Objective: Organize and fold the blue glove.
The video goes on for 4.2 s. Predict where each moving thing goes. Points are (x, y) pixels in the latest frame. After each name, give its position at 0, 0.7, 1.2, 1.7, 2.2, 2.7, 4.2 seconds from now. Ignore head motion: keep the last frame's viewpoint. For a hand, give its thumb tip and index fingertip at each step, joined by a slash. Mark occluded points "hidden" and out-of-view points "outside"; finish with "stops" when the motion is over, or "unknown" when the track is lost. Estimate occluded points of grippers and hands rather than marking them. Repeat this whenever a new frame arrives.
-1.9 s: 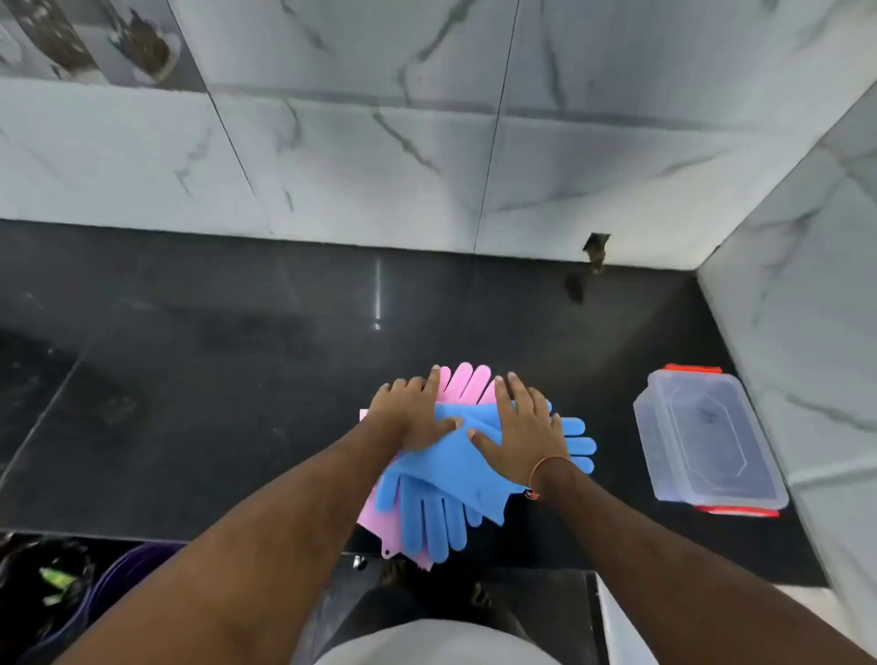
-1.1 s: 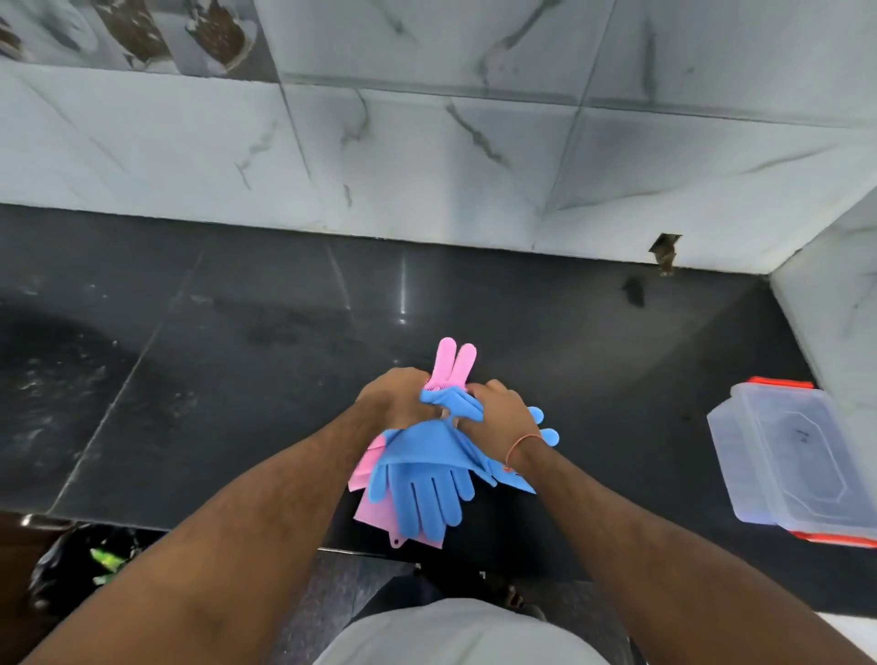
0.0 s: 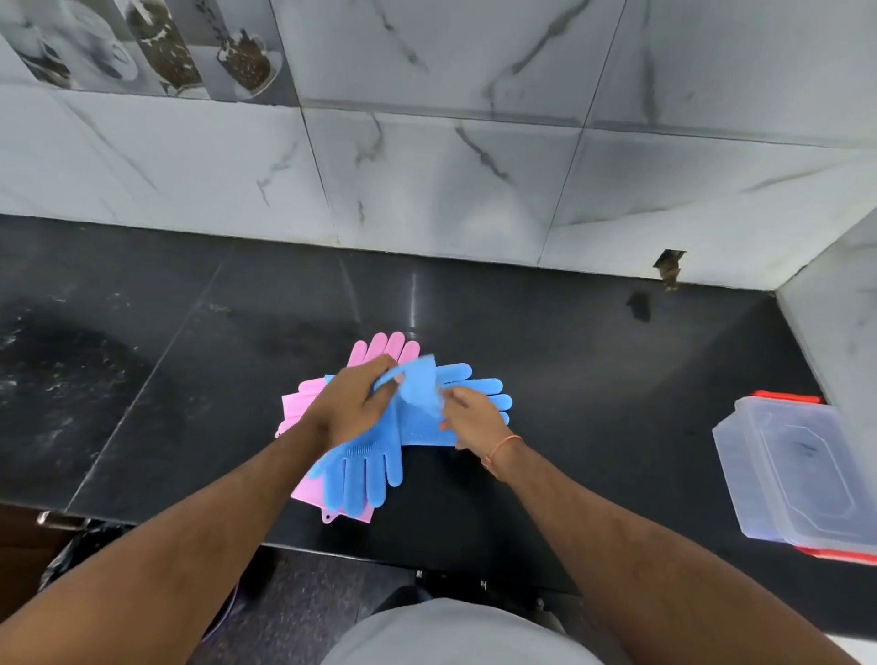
blue rubber glove: (377, 432) (573, 354) (575, 449) (580, 490) (572, 475) (556, 451) (706, 459)
blue rubber glove: (445, 398) (445, 398) (445, 398) (445, 398) (449, 398) (412, 389) (611, 457)
left hand: (399, 375)/(401, 380) (542, 307)/(571, 299) (527, 499)/(510, 459) (564, 569)/(527, 595) (504, 441)/(482, 409) (441, 412)/(446, 387) (574, 473)/(563, 417)
right hand: (436, 393)/(432, 411) (620, 443)/(599, 423) (665, 413)/(663, 393) (612, 416)/(619, 386) (560, 487)/(581, 446) (538, 452)/(551, 413) (689, 429)/(695, 417)

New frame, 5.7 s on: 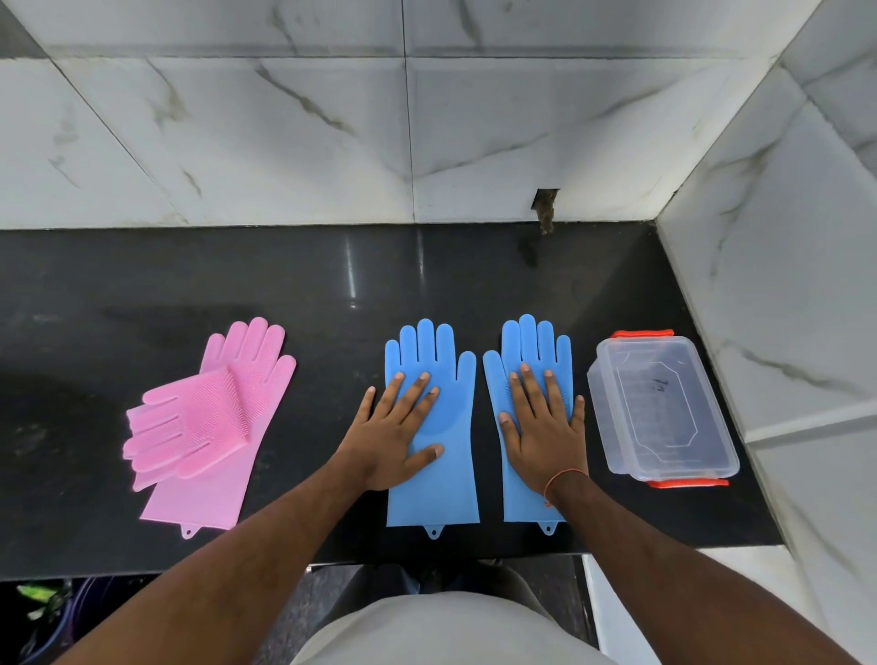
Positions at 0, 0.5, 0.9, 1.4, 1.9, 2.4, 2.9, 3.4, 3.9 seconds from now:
blue rubber glove: (528, 418) (528, 418) (528, 418) (572, 449) (485, 415) (405, 434) (390, 444) (401, 447) (409, 449)
left hand: (440, 443)/(433, 386) (493, 469)/(505, 456) (577, 386)/(579, 374) (572, 369)/(565, 346) (459, 319)/(457, 336) (379, 355)/(381, 369) (388, 365)/(369, 362) (391, 408)/(388, 400) (393, 409)/(394, 403)
right hand: (505, 414)/(520, 375) (546, 501)/(551, 476) (584, 518)/(604, 497) (569, 502)/(578, 499) (482, 495)/(489, 497) (415, 521)/(419, 518) (428, 525)/(419, 506) (459, 471)/(468, 473) (464, 470)/(470, 481)

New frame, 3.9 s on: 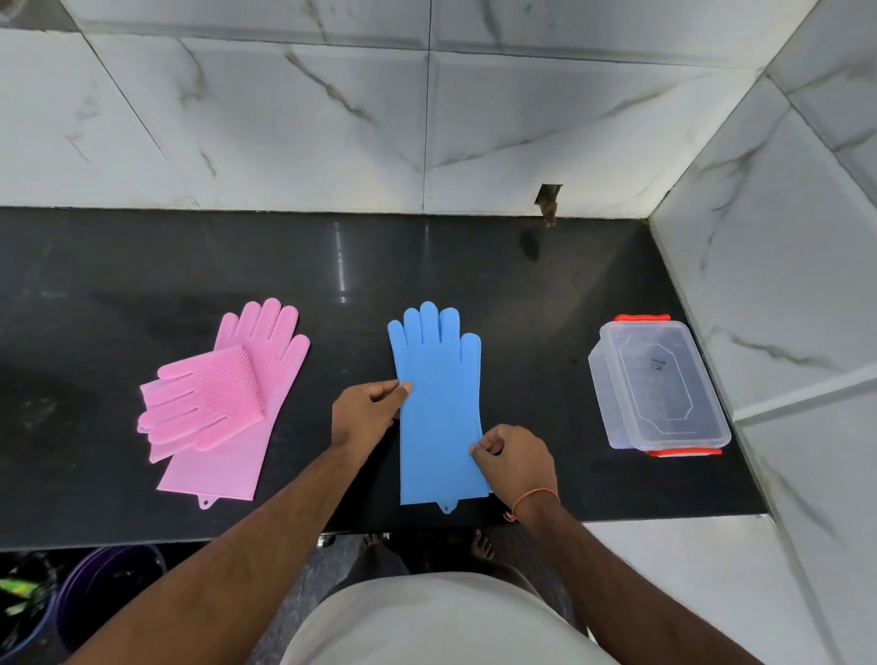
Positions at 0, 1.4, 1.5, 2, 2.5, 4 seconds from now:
blue rubber glove: (440, 407) (448, 403) (448, 403) (446, 403) (444, 401) (451, 439)
left hand: (407, 386)/(407, 381) (416, 392)/(405, 397) (417, 393)/(406, 397) (409, 386)/(400, 394) (412, 485)/(405, 510) (413, 478)/(430, 470)
right hand: (475, 443)/(482, 453) (466, 365)/(476, 356) (467, 367)/(476, 359) (474, 361)/(489, 348) (480, 467)/(494, 445) (493, 474)/(483, 469)

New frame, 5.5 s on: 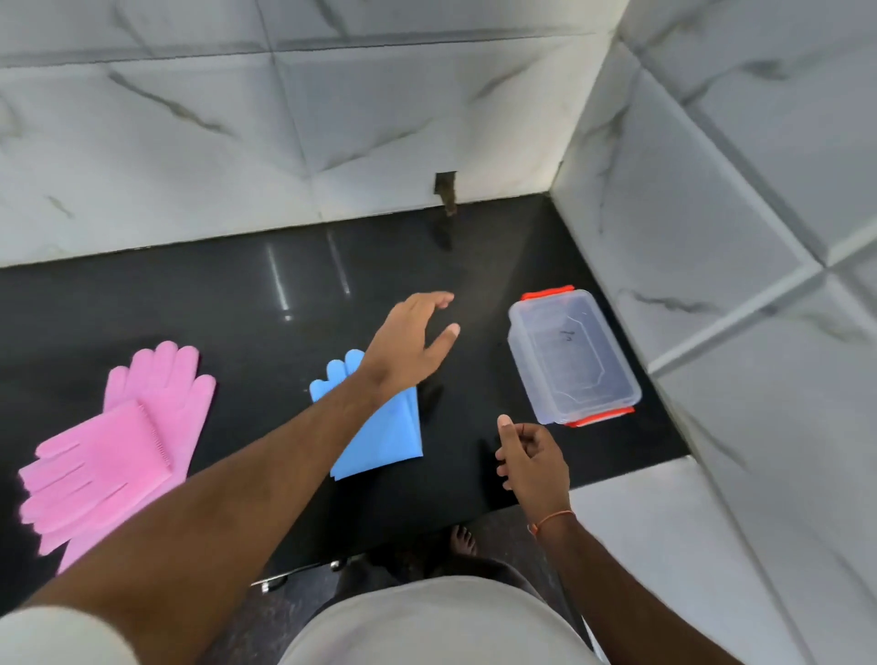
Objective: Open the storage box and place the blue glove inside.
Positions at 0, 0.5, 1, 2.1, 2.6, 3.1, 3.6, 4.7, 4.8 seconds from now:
clear plastic box with red clips: (571, 359) (607, 366) (559, 375) (548, 360) (543, 379) (543, 381) (543, 383) (565, 387) (565, 387)
clear plastic lid: (575, 355) (614, 362) (564, 371) (549, 352) (545, 373) (545, 376) (545, 378) (605, 325) (635, 335)
left hand: (452, 328)/(447, 299) (549, 309)/(549, 321) (476, 342)/(472, 377) (525, 372)/(518, 354) (494, 383)/(489, 380) (494, 389)/(490, 389) (499, 389)/(492, 392) (614, 325)/(618, 338) (642, 328)/(639, 355)
right hand: (505, 418)/(507, 435) (625, 411)/(617, 416) (618, 377)/(598, 396) (586, 360)/(581, 348) (574, 392)/(583, 381) (576, 394)/(587, 383) (580, 395)/(588, 385) (594, 407)/(617, 371) (649, 385)/(653, 394)

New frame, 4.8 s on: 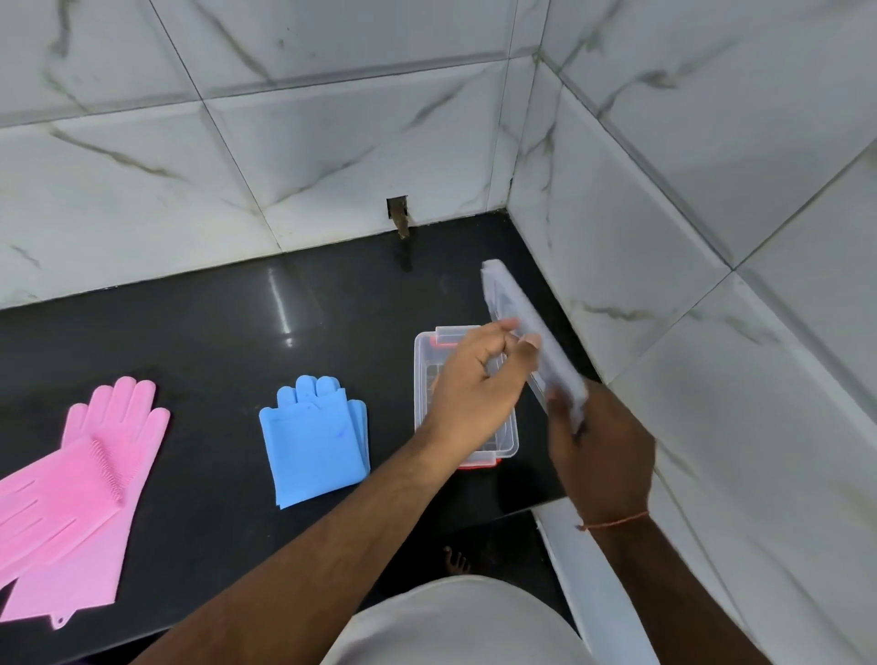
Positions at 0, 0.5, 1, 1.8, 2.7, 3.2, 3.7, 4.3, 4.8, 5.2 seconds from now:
blue rubber glove: (312, 441) (312, 441) (312, 441) (308, 447) (353, 386) (480, 379) (485, 391) (473, 403) (474, 412) (477, 413)
clear plastic box with red clips: (463, 398) (466, 397) (482, 400) stops
clear plastic lid: (537, 343) (571, 401) (567, 389) stops
left hand: (529, 336)/(534, 363) (421, 412)/(397, 386) (449, 424)/(429, 393) (316, 439)/(309, 396) (330, 364)/(345, 343) (482, 350)/(470, 330) (492, 365)/(484, 338) (481, 366)/(508, 357) (466, 377)/(486, 380) (483, 382)/(487, 373)
right hand: (554, 392)/(562, 400) (579, 433)/(583, 424) (574, 471)/(594, 471) (313, 471)/(325, 468) (384, 382)/(393, 359) (488, 400)/(507, 392) (488, 421)/(519, 417) (486, 402)/(502, 369) (483, 411)/(494, 374) (486, 395)/(495, 376)

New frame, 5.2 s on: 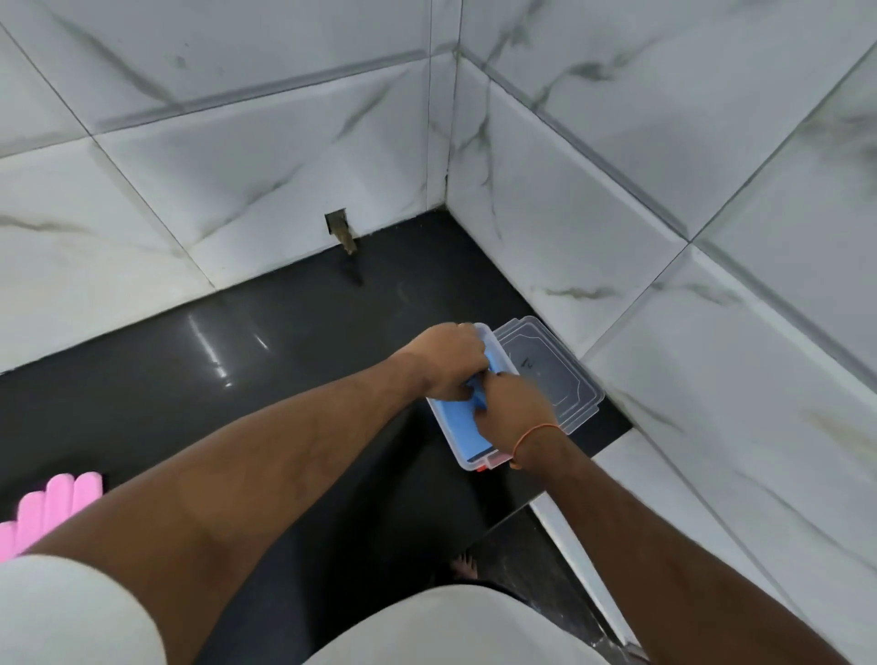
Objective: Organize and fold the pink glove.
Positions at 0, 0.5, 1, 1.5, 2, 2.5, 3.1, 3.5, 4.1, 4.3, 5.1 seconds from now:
blue rubber glove: (463, 415) (488, 382) stops
pink rubber glove: (48, 510) (48, 510) (48, 510) (36, 658) outside (159, 610) outside stops
pink rubber glove: outside outside outside outside outside outside outside outside outside (38, 643) (86, 596)
left hand: (469, 387)/(469, 377) (383, 364)/(381, 305) (115, 517)/(62, 468) (43, 635)/outside outside (86, 567)/(8, 537) (267, 526)/(249, 463) (165, 562)/(105, 504) outside/(40, 615) (25, 585)/(90, 549) (154, 492)/(235, 489)
right hand: (475, 400)/(478, 379) (379, 380)/(383, 335) (167, 536)/(143, 485) (60, 654)/(111, 595) (130, 602)/(113, 609) (292, 515)/(291, 517) (304, 531)/(301, 498) (255, 547)/(264, 497) (126, 626)/(158, 561) (130, 589)/(166, 559) (143, 511)/(149, 493)

